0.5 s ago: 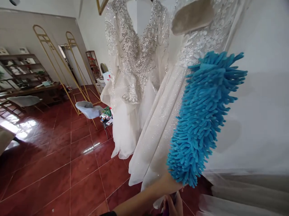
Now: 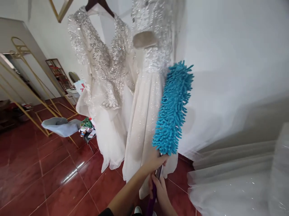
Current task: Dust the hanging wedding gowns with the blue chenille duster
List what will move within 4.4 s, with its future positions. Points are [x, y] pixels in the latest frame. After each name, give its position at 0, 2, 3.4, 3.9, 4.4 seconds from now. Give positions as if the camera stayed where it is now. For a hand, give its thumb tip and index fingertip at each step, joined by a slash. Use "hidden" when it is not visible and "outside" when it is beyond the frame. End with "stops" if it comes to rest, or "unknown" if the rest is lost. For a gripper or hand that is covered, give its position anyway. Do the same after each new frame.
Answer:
blue chenille duster with purple handle: [170, 125] [172, 143] [180, 134] [164, 121] [147, 150]
left hand: [167, 156]/[165, 160] [172, 154]/[169, 157] [179, 150]/[176, 154] unknown
right hand: [152, 173]/[151, 180] [157, 164]/[155, 172] [161, 162]/[159, 168] [184, 176]/[183, 173] [181, 188]/[177, 182]

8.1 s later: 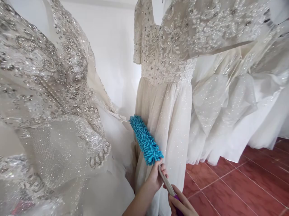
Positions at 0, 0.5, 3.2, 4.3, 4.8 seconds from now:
blue chenille duster with purple handle: [150, 149] [152, 133] [137, 130] [136, 134] [138, 146]
left hand: [163, 160]/[161, 165] [171, 149]/[169, 151] [151, 145]/[150, 144] [151, 149]/[150, 148] [152, 158]/[151, 157]
right hand: [169, 193]/[166, 185] [182, 189]/[176, 174] [155, 172]/[152, 166] [157, 175]/[153, 168] [157, 184]/[154, 177]

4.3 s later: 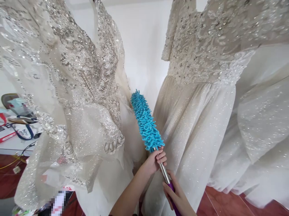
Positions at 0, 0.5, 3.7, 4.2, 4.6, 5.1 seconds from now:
blue chenille duster with purple handle: [150, 132] [149, 145] [142, 145] [153, 161] [153, 141] [141, 139]
left hand: [162, 152]/[162, 150] [162, 161]/[161, 160] [159, 170]/[157, 170] [168, 184]/[167, 183] [171, 173]/[170, 171] [155, 161]/[154, 158]
right hand: [163, 179]/[161, 172] [162, 188]/[161, 181] [158, 201]/[156, 189] unknown

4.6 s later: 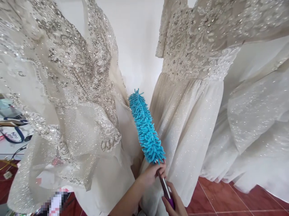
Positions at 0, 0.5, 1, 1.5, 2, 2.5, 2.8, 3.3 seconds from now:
blue chenille duster with purple handle: [149, 137] [137, 136] [144, 132] [129, 125] [141, 132] [128, 131] [119, 153] [129, 153]
left hand: [165, 166]/[165, 165] [151, 156]/[150, 154] [157, 155]/[156, 153] [139, 142]/[138, 141] [150, 150]/[150, 147] [147, 164]/[146, 166] [146, 179]/[145, 187] [157, 179]/[161, 179]
right hand: [161, 191]/[160, 180] [149, 181]/[149, 172] [152, 178]/[153, 169] [134, 165]/[136, 159] [146, 172]/[148, 166] [147, 188]/[146, 178] [151, 203]/[147, 193] [157, 203]/[155, 198]

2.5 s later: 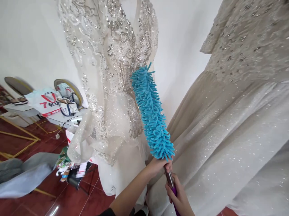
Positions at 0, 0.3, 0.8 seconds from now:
blue chenille duster with purple handle: [155, 125] [142, 142] [150, 146]
left hand: [172, 160]/[170, 163] [168, 174]/[164, 181] [178, 178]/[181, 181]
right hand: [166, 182]/[165, 173] [166, 198]/[163, 188] [172, 201]/[169, 195]

